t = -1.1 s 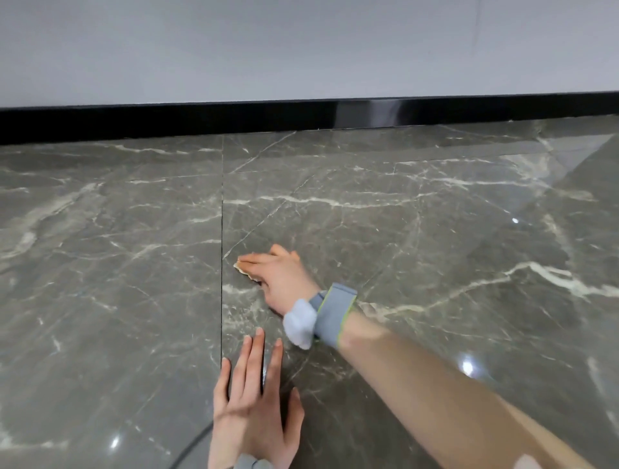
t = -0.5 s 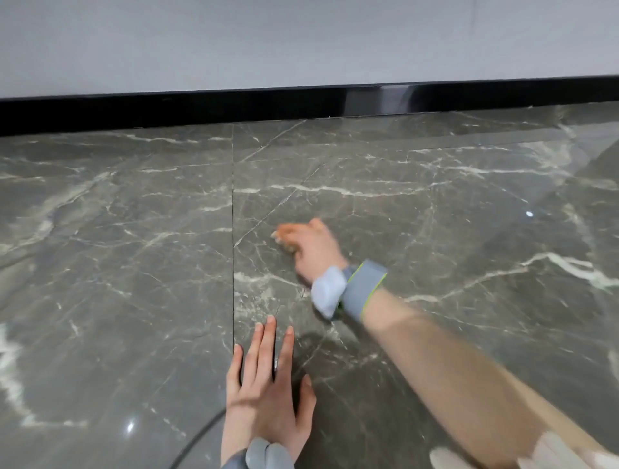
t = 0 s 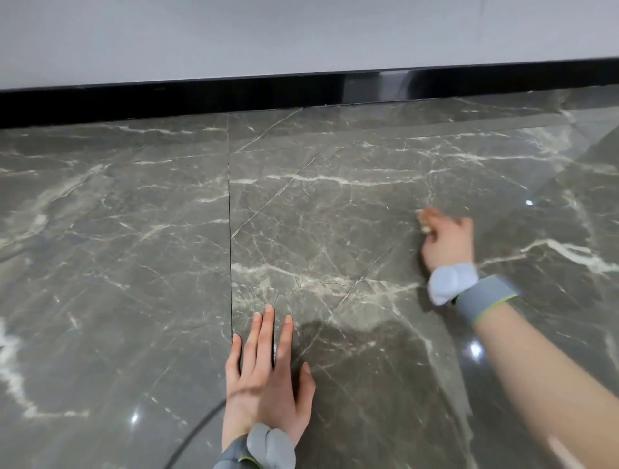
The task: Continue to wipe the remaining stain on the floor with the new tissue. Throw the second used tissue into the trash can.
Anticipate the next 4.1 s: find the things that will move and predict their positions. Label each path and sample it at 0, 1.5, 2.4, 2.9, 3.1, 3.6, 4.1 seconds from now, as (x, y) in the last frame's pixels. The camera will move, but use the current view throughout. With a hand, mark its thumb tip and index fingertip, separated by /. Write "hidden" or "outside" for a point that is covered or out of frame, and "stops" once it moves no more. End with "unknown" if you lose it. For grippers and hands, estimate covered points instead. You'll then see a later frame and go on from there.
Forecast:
crumpled stained tissue: (425, 221) (265, 242) (364, 453) hidden hidden hidden hidden
right hand: (437, 233)/(421, 217) (282, 244)/(256, 227) outside/(355, 436) unknown

